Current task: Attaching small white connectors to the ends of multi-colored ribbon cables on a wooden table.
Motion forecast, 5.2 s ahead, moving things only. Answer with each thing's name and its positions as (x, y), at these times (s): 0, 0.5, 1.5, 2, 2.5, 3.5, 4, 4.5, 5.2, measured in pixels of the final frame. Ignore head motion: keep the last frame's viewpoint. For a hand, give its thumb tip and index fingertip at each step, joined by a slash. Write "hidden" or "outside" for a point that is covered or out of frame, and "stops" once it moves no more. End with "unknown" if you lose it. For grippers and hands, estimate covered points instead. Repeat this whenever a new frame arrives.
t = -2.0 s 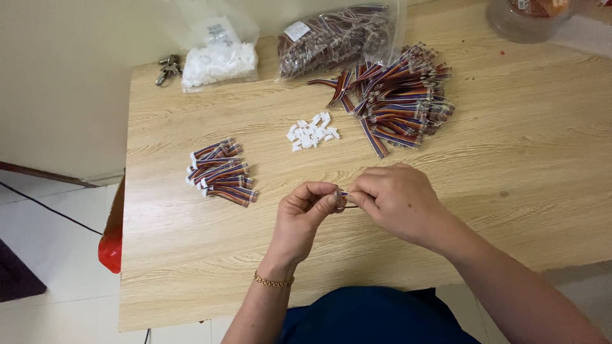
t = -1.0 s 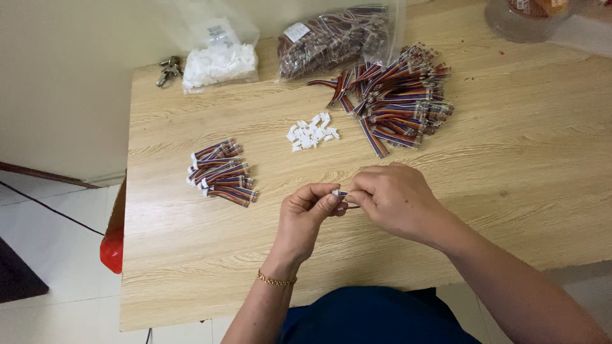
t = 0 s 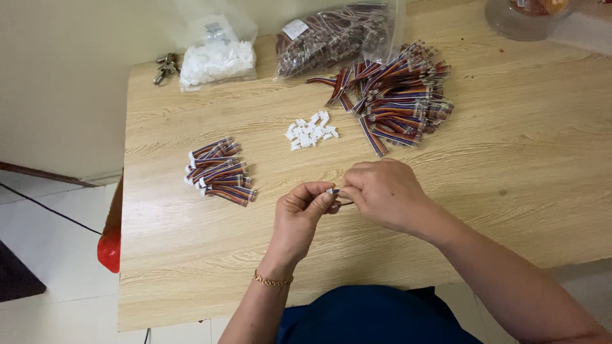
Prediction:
multi-colored ribbon cable: (344, 195) (344, 194) (343, 194) (343, 194) (345, 202) (345, 178) (339, 173) (342, 180) (337, 183)
small white connector: (330, 191) (332, 189) (331, 191) (331, 191) (336, 197) (321, 172) (318, 169) (324, 180) (323, 182)
left hand: (330, 195)/(331, 186) (331, 192)/(333, 185) (330, 194)/(332, 185) (331, 194)/(334, 185) (336, 199)/(338, 192) (317, 180)/(321, 182) (316, 178)/(320, 183) (315, 176)/(318, 170) (316, 179)/(324, 173)
right hand: (344, 188)/(355, 196) (347, 191)/(357, 199) (342, 194)/(354, 200) (348, 195)/(354, 203) (343, 197)/(355, 208) (351, 185)/(359, 192) (336, 174)/(334, 171) (338, 185)/(342, 190) (336, 199)/(344, 203)

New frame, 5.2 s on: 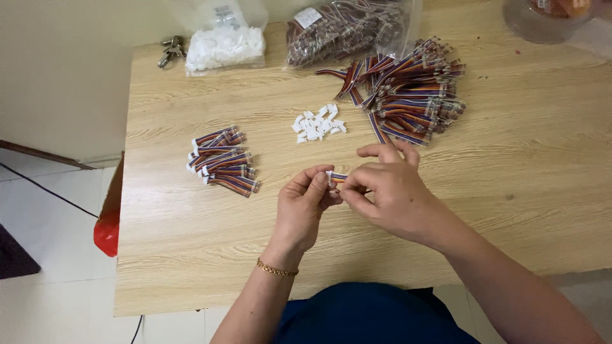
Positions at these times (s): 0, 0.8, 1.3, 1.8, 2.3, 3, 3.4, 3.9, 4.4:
multi-colored ribbon cable: (344, 179) (346, 180) (346, 180) (346, 178) (337, 178) (221, 162) hidden hidden hidden
small white connector: (330, 177) (331, 178) (330, 178) (335, 177) (330, 176) (196, 160) hidden hidden hidden
multi-colored ribbon cable: (378, 129) (378, 129) (378, 129) (378, 129) (378, 129) (382, 130) (377, 139) (369, 176) (363, 198)
left hand: (323, 174)/(331, 169) (323, 175)/(331, 170) (325, 176)/(331, 171) (331, 177)/(334, 171) (326, 178)/(329, 172) (191, 160)/(194, 157) (291, 166)/(287, 150) (356, 187)/(359, 183) (360, 196)/(364, 199)
right hand: (344, 195)/(351, 199) (347, 186)/(353, 192) (348, 186)/(354, 190) (347, 183)/(352, 187) (340, 186)/(343, 186) (378, 151)/(395, 143) (381, 155)/(390, 136) (385, 158)/(370, 171) (360, 175)/(360, 179)

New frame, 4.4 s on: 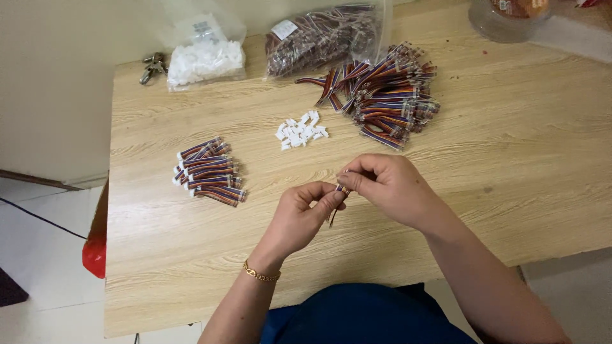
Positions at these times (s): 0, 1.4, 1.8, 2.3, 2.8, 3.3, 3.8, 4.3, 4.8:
multi-colored ribbon cable: (338, 196) (328, 188) (328, 195) (327, 174) (326, 172) (326, 189) (330, 203) (329, 199) (331, 197)
small white connector: (286, 146) (286, 146) (286, 146) (284, 142) (295, 163) (309, 189) (319, 198) stops
left hand: (341, 195)/(345, 199) (322, 188)/(324, 190) (326, 198)/(328, 199) (284, 151)/(284, 146) (288, 156)/(287, 155) (307, 192)/(310, 179) (313, 199)/(321, 185) stops
right hand: (339, 175)/(339, 179) (329, 185)/(339, 187) (331, 193)/(335, 197) (332, 180)/(333, 183) (329, 178)/(330, 184) (328, 189)/(333, 195) (334, 198)/(342, 206) (335, 197)/(343, 204) (337, 193)/(346, 202)

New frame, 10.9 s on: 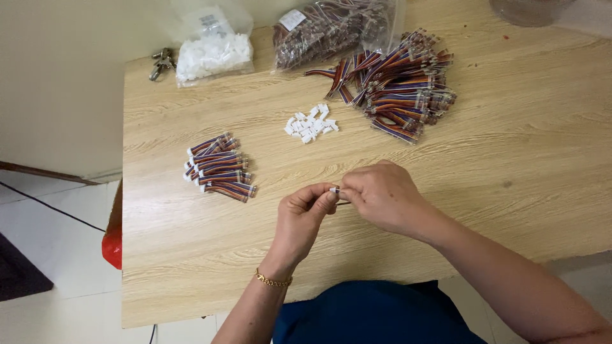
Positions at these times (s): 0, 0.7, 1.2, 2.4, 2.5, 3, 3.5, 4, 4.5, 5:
multi-colored ribbon cable: (343, 194) (341, 172) (337, 172) (332, 180) stops
small white connector: (334, 191) (323, 168) (319, 169) (317, 180) stops
left hand: (333, 193)/(335, 188) (309, 176)/(319, 176) (319, 179)/(322, 182) (312, 179)/(320, 173) stops
right hand: (345, 189)/(349, 200) (349, 176)/(354, 188) (339, 169)/(335, 162) (337, 186)/(343, 190) (337, 185)/(345, 190) stops

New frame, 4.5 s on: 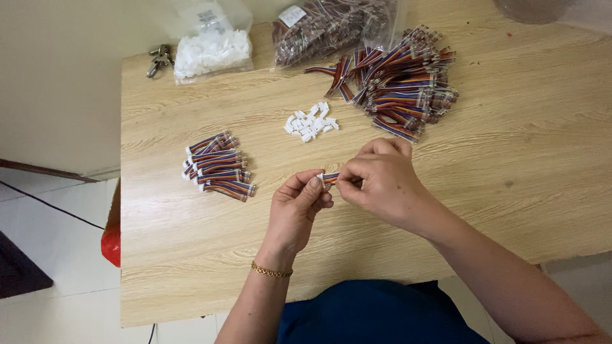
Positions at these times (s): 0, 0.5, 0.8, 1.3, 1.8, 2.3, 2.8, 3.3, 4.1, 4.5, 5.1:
small white connector: (320, 178) (322, 178) (322, 176) (324, 176) (326, 177) (325, 177) (326, 176) (325, 175) (328, 176) (332, 178) (335, 172)
left hand: (317, 178)/(323, 172) (318, 179)/(324, 174) (318, 178)/(323, 173) (320, 178)/(326, 172) (323, 179)/(327, 171) (323, 179)/(327, 173) (324, 179)/(327, 172) (323, 179)/(326, 171) (326, 180)/(329, 173) (331, 181)/(333, 173) (334, 175)/(335, 169)

